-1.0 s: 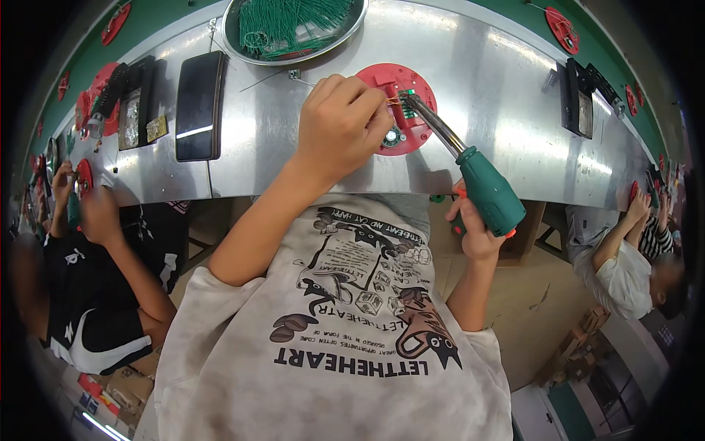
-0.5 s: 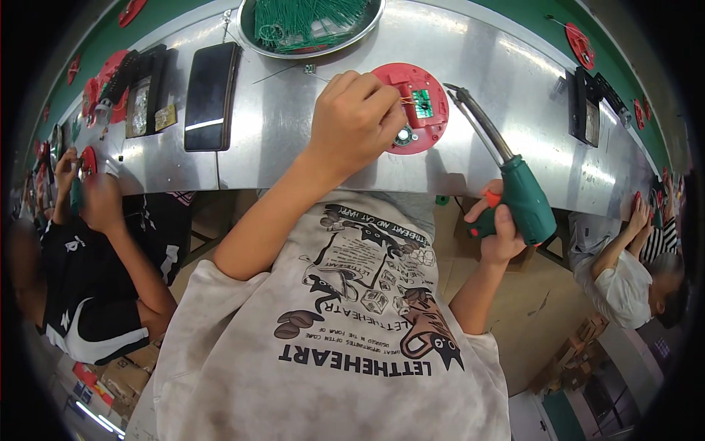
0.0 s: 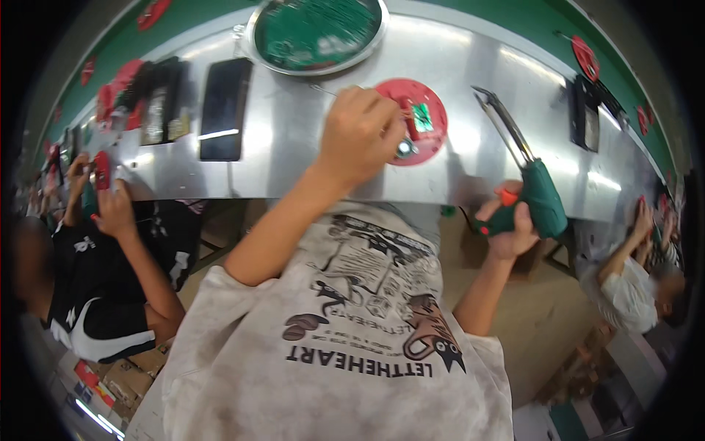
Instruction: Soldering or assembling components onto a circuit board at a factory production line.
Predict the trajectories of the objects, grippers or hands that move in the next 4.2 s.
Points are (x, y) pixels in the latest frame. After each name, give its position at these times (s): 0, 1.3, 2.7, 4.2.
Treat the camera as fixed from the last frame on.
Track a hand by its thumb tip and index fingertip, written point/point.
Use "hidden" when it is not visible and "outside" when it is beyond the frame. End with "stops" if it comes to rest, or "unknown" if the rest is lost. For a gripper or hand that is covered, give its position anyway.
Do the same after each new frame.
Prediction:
green soldering gun with orange trigger: (538, 190) (535, 188) (506, 204) (491, 206)
single thin green wire: hidden (340, 45) (392, 120) (402, 123)
left hand: (394, 118)/(392, 115) (330, 23)/(339, 27) (385, 129)/(378, 132) (389, 131)/(393, 121)
right hand: (523, 207)/(512, 185) (524, 201)/(520, 175) (486, 221)/(486, 192) (472, 225)/(475, 195)

